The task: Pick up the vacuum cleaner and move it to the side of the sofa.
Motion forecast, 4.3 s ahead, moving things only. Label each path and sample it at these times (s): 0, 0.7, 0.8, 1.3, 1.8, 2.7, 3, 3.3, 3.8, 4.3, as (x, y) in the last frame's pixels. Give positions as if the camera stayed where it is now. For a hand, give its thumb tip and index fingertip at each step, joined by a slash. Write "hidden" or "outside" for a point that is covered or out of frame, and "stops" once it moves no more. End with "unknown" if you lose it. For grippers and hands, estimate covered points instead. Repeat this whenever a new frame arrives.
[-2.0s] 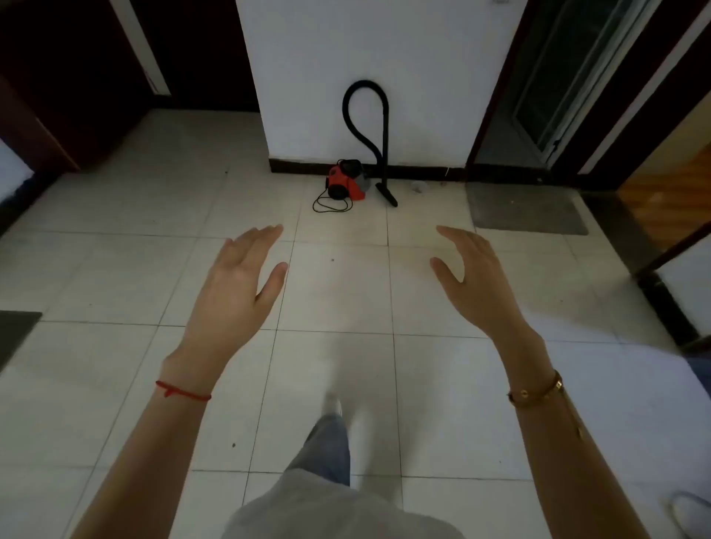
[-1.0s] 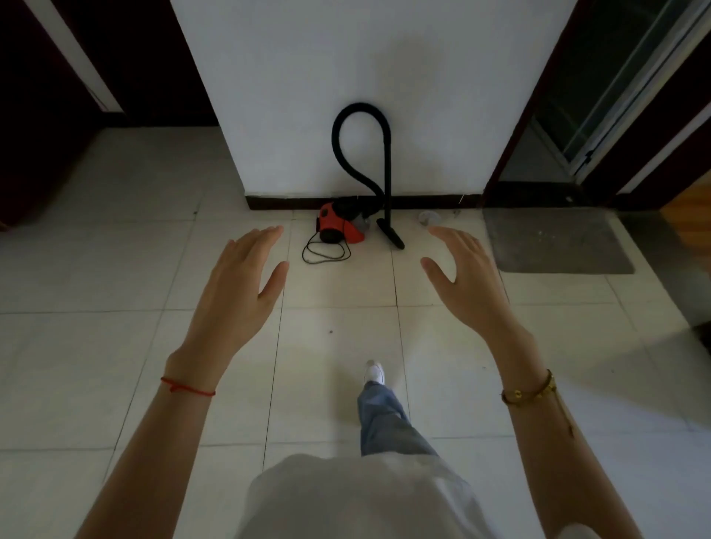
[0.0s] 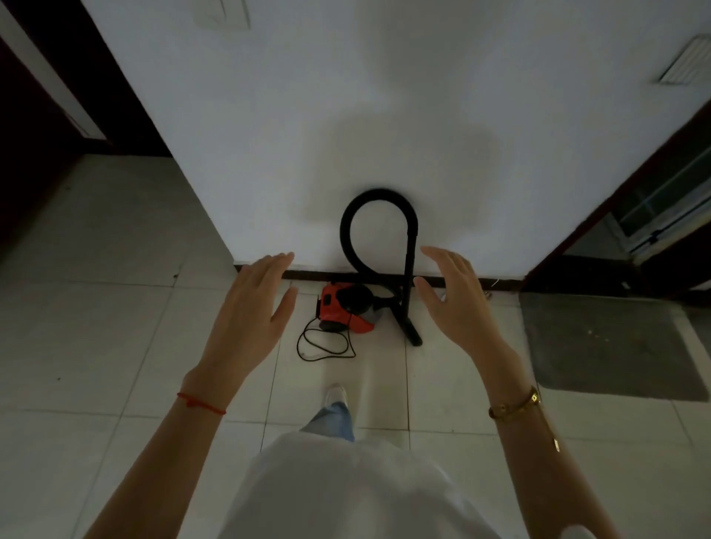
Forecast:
left hand: (294, 289)/(289, 254) (324, 240)/(323, 221) (326, 251)/(325, 233) (337, 293)/(336, 284) (346, 305)/(342, 302) (348, 290)/(351, 282) (355, 292)/(354, 285) (348, 295)/(353, 286) (351, 294)/(352, 285) (345, 291)/(348, 280)
right hand: (417, 278)/(424, 248) (391, 241)/(400, 220) (386, 252)/(395, 233) (372, 287)/(383, 271) (371, 287)/(380, 271) (380, 282)/(402, 265) (379, 281)/(410, 265) (383, 277)/(412, 265) (388, 274)/(402, 266) (384, 267)/(397, 258)

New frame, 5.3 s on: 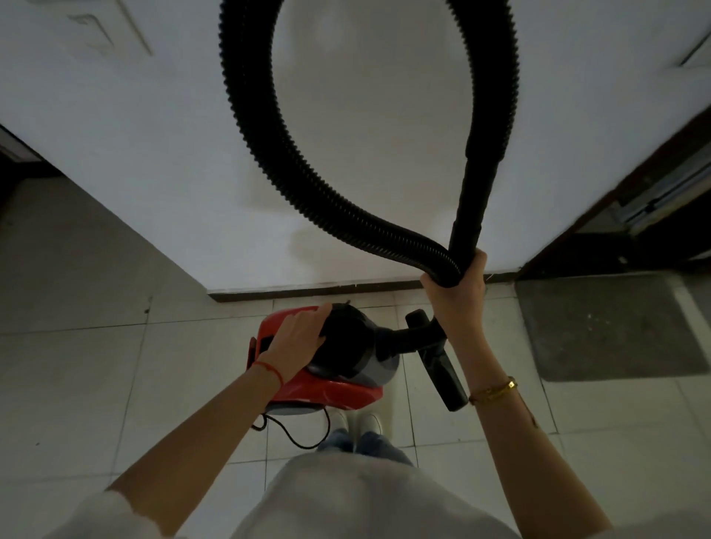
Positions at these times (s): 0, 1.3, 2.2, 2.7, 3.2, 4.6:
red and black vacuum cleaner: (324, 358) (422, 492) outside outside hidden hidden
black vacuum hose with wand and nozzle: (464, 236) outside hidden hidden hidden hidden
left hand: (327, 327)/(331, 303) (463, 518)/(497, 524) outside unknown
right hand: (426, 276)/(457, 252) outside unknown

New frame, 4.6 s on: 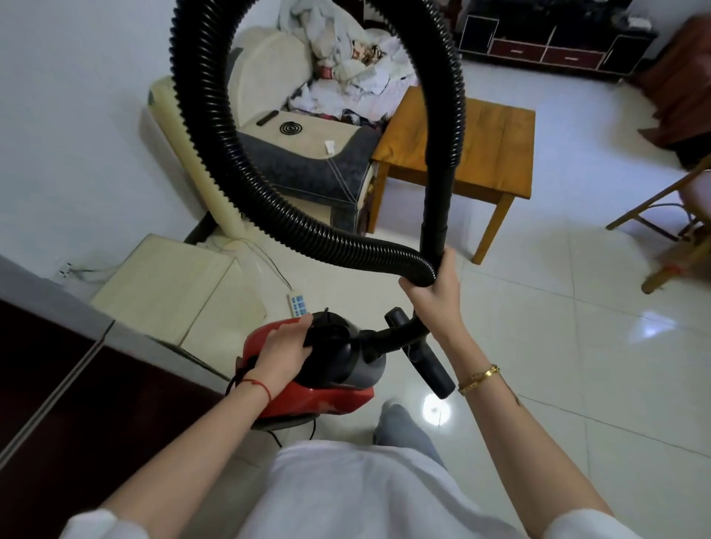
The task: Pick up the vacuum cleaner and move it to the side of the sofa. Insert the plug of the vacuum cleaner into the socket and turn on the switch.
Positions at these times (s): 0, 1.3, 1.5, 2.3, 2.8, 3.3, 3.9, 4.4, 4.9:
red and black vacuum cleaner: (313, 369) (350, 245) (351, 254) (350, 267) stops
black vacuum hose with wand and nozzle: (433, 239) (396, 168) (393, 186) (388, 206) (381, 205) stops
black power plug with cord: hidden hidden hidden hidden hidden (350, 242) (325, 271) (309, 288) (296, 296)
left hand: (307, 341)/(310, 326) (352, 224)/(351, 214) (352, 235)/(351, 225) (351, 252)/(350, 245) (358, 246)/(355, 246) (335, 244)/(339, 244) (329, 284)/(330, 287) (308, 308)/(304, 306) (304, 313)/(291, 312)
right hand: (405, 277)/(424, 258) (386, 181)/(394, 172) (384, 198)/(391, 190) (377, 221)/(386, 212) (371, 224)/(380, 210) (361, 225)/(361, 226) (317, 265)/(320, 269) (311, 284)/(314, 287) (303, 289)/(302, 290)

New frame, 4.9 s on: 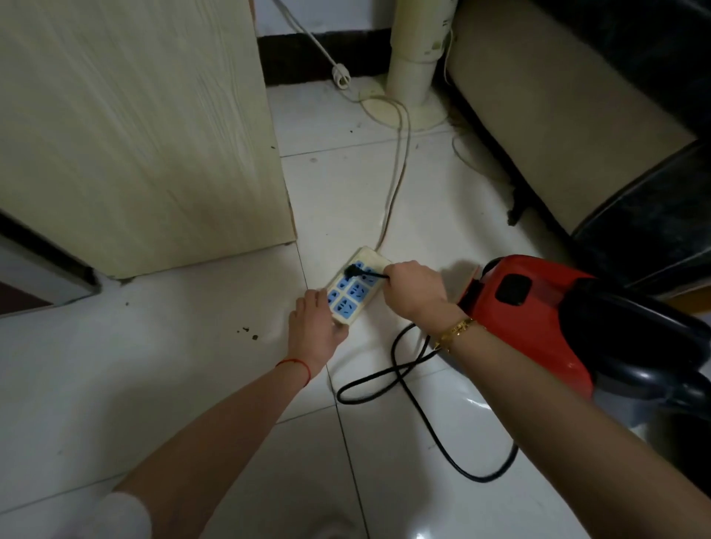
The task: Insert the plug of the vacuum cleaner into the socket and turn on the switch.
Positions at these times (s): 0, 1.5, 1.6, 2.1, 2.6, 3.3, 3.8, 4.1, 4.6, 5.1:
black power plug with cord: (353, 271) (347, 292) (346, 292) (350, 297) stops
left hand: (344, 324)/(326, 294) (350, 313)/(332, 283) (350, 313)/(332, 282) (352, 313)/(332, 280) (353, 312)/(336, 282) (384, 276)/(387, 251) (548, 316)/(562, 278) (530, 320)/(534, 283) (519, 323)/(529, 291) (544, 311)/(534, 305)
right hand: (393, 278)/(389, 276) (346, 262)/(351, 267) (345, 261)/(349, 262) (358, 289)/(362, 285) (348, 284)/(350, 281) (410, 257)/(415, 252) (634, 293)/(629, 277) (654, 317)/(655, 294) (680, 328)/(679, 305) outside

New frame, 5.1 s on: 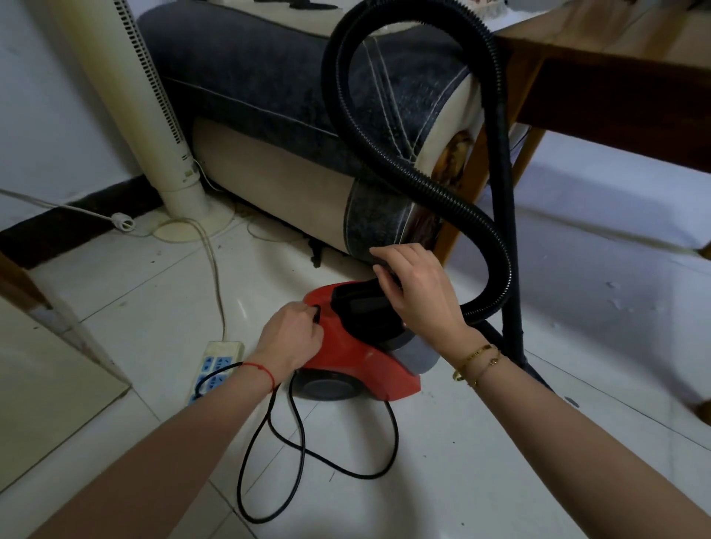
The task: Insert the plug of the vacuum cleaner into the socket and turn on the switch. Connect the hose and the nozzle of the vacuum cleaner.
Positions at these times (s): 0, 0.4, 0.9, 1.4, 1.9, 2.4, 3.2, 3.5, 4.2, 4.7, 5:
black vacuum hose with wand and nozzle: (502, 194) (502, 194) (508, 190) (498, 195) (473, 205) (461, 234) (471, 266) (474, 282) (487, 267) (488, 253) (489, 261)
left hand: (315, 321)/(314, 320) (381, 210)/(385, 201) (503, 151)/(528, 121) (497, 137)/(519, 128) (480, 150)/(490, 137) (468, 185)/(463, 187) (514, 257)/(488, 241) (515, 280)/(494, 261) (499, 261)/(490, 255) (498, 246)/(489, 244) (505, 255)/(494, 251)
right hand: (380, 266)/(376, 251) (452, 194)/(453, 189) (512, 169)/(527, 149) (493, 193)/(505, 182) (474, 211)/(486, 185) (471, 238)/(473, 227) (497, 281)/(498, 271) (498, 293)/(498, 281) (511, 269)/(509, 261) (503, 256)/(495, 243) (508, 264)/(501, 251)

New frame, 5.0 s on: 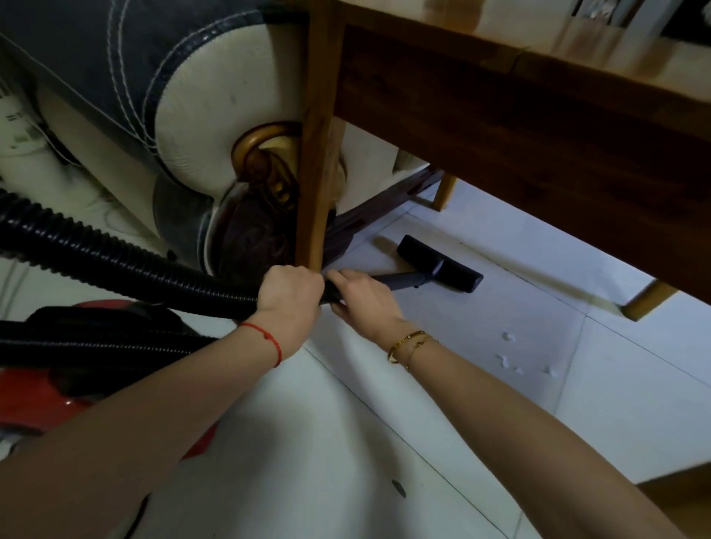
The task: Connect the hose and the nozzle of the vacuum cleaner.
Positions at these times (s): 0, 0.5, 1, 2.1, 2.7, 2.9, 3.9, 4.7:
black vacuum hose with wand and nozzle: (332, 291) (260, 323) (309, 299) (330, 268) (354, 251) (354, 251) (286, 305) (392, 267)
left hand: (313, 289)/(305, 281) (245, 322)/(232, 303) (303, 301)/(290, 281) (319, 276)/(301, 260) (336, 256)/(328, 244) (334, 258)/(327, 244) (275, 316)/(254, 294) (377, 272)/(367, 253)
right hand: (333, 299)/(328, 281) (262, 332)/(257, 315) (305, 310)/(300, 293) (343, 276)/(339, 266) (362, 257)/(361, 241) (360, 257)/(360, 244) (291, 312)/(301, 303) (392, 275)/(397, 268)

